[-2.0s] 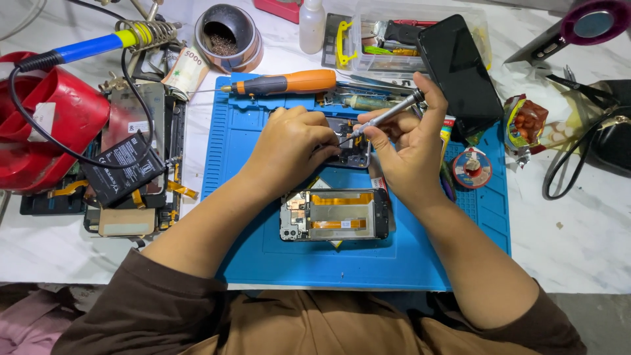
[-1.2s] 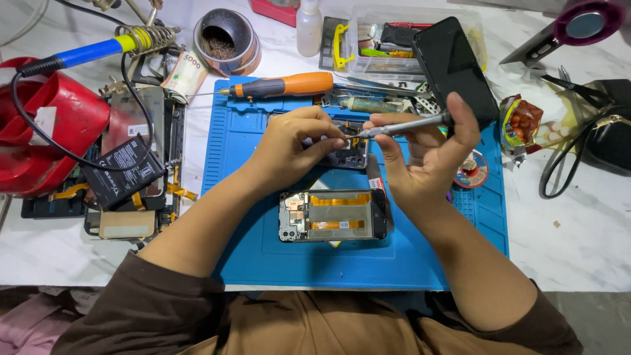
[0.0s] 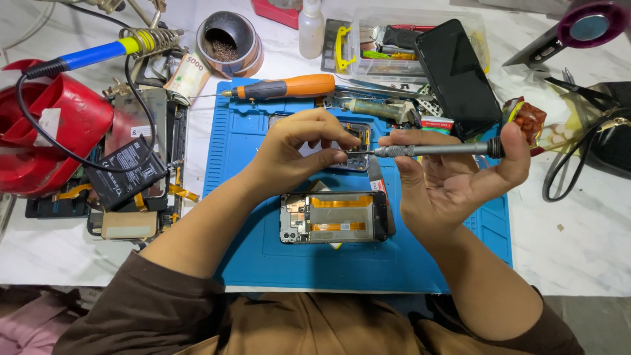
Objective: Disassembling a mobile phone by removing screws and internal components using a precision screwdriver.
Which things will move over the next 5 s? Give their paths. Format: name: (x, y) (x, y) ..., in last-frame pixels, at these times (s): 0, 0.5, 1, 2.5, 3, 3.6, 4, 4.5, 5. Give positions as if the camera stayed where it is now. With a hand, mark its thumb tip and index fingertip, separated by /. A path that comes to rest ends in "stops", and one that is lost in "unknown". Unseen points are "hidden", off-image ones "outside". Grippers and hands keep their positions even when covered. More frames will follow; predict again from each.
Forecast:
silver precision screwdriver: (432, 150) (425, 147) (425, 149) (376, 140) (380, 141) stops
left hand: (348, 157)/(356, 144) (349, 155)/(349, 148) (348, 154)/(347, 148) (286, 154)/(291, 154) (298, 146)/(297, 148) (297, 155)/(291, 150) (302, 150)/(287, 153) (300, 152)/(299, 154) (302, 152)/(297, 158)
right hand: (398, 158)/(497, 136) (396, 154)/(490, 126) (393, 157)/(489, 133) (358, 154)/(397, 114) (362, 153)/(404, 115) stops

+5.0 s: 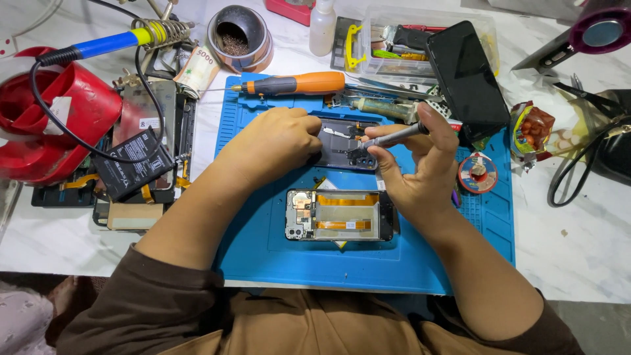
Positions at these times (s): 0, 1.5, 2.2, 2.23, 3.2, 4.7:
silver precision screwdriver: (392, 136) (416, 158) (410, 158) (410, 157) (412, 157) (331, 185)
left hand: (309, 149)/(304, 154) (345, 153)/(340, 135) (345, 152)/(339, 135) (346, 153)/(339, 136) (345, 152)/(339, 137) (314, 102)/(309, 101)
right hand: (371, 150)/(418, 112) (387, 166)/(465, 150) (382, 164)/(458, 153) (383, 164)/(457, 151) (383, 162)/(459, 150) (326, 197)/(339, 169)

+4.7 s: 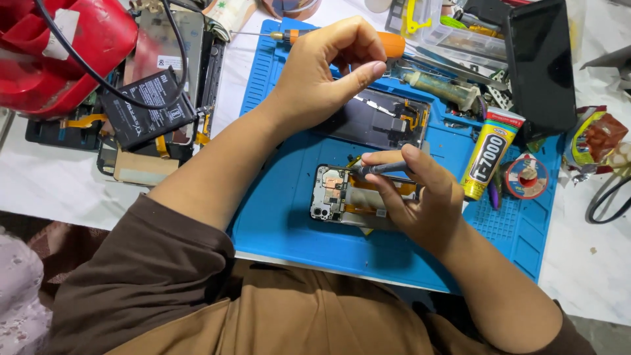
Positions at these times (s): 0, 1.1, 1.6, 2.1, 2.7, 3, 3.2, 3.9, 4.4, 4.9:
silver precision screwdriver: (385, 169) (467, 152) (514, 150) (509, 144) (516, 139) (520, 133) (518, 133) stops
small metal bracket strip: (375, 106) (375, 106) (375, 106) (367, 122) (359, 141) (350, 181) (348, 186) (349, 186) (350, 180) (348, 181)
left hand: (384, 67)/(378, 64) (363, 55)/(353, 58) (357, 94)/(354, 99) (347, 74)/(358, 83) (368, 128)/(375, 127) (359, 168)/(365, 167) (353, 168)/(360, 171) (348, 155)/(364, 170) (352, 162)/(355, 163) (339, 162)/(348, 161)
right hand: (371, 181)/(407, 154) (434, 154)/(529, 140) (470, 150)/(607, 144) (467, 141)/(595, 137) (472, 136)/(607, 127) (472, 131)/(609, 118) (471, 132)/(607, 115) (467, 132)/(594, 115) stops

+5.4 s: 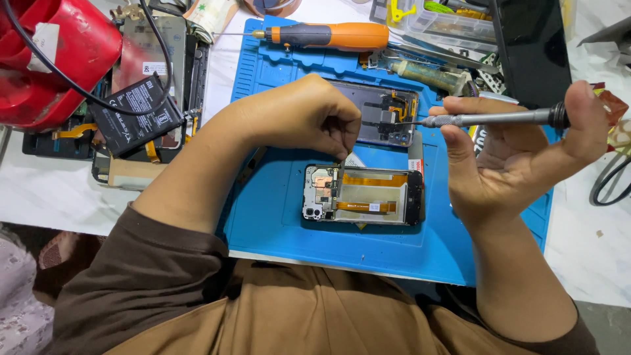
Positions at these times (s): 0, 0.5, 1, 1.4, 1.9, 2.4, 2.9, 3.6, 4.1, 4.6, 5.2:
small metal bracket strip: (339, 175) (336, 193) (337, 188) (334, 196) (334, 194) (334, 193) (334, 195) (334, 201) stops
left hand: (341, 157)/(343, 152) (334, 180)/(338, 171) (334, 175)/(342, 168) (327, 177)/(334, 172) (327, 177)/(334, 170) (324, 173)/(333, 169) (325, 180)/(330, 170) (325, 182)/(331, 194) (321, 177)/(331, 197) (326, 177)/(332, 197) (327, 175)/(335, 198)

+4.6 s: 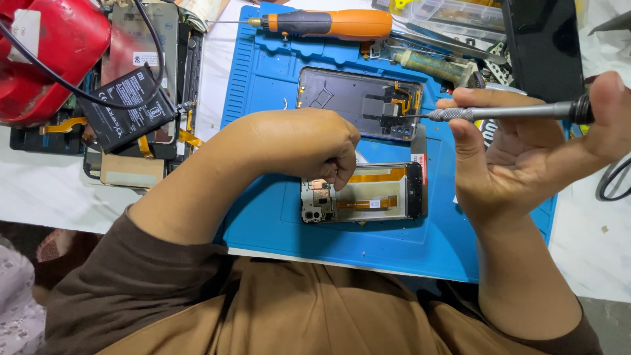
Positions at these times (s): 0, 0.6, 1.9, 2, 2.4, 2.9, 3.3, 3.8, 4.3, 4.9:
silver precision screwdriver: (501, 112) (500, 113) (401, 195) (384, 199) (381, 232) (373, 224) (387, 214) (389, 182) (450, 99) (439, 115)
left hand: (326, 172)/(332, 192) (327, 169)/(335, 193) (322, 172)/(321, 184) (318, 169)/(321, 188) (320, 174)/(322, 191) (318, 170)/(322, 191) (323, 183)/(332, 177) (320, 164)/(324, 185) (324, 166)/(322, 172) (367, 142)/(358, 123)
right hand: (456, 113)/(591, 83) (454, 112)/(594, 84) (387, 211)/(450, 174) (380, 212)/(423, 172) (375, 244)/(420, 209) (362, 232)/(407, 214) (373, 221)/(428, 205) (374, 196)/(425, 160) (424, 107)/(508, 54) (408, 120)/(481, 83)

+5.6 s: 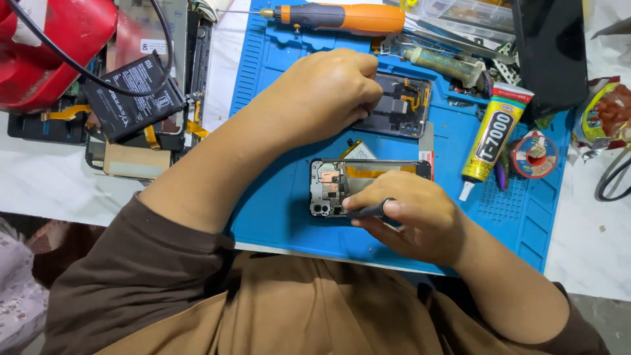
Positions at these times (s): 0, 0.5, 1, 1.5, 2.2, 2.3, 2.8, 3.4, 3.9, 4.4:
silver precision screwdriver: (371, 210) (363, 212) (360, 215) (353, 237) (353, 229) (356, 218) (353, 224) (351, 220) (359, 212) (353, 211)
left hand: (362, 108)/(357, 108) (340, 172)/(344, 169) (332, 162)/(333, 173) (332, 156)/(331, 168) (342, 173)/(336, 168) (343, 174)/(335, 168) stops
right hand: (358, 222)/(385, 204) (354, 222)/(375, 212) (348, 222)/(367, 218) (356, 252)/(329, 222) (345, 243)/(341, 217) (347, 222)/(353, 221) (337, 237)/(349, 233) (341, 227)/(346, 222) (346, 223)/(361, 206) (341, 223)/(352, 204)

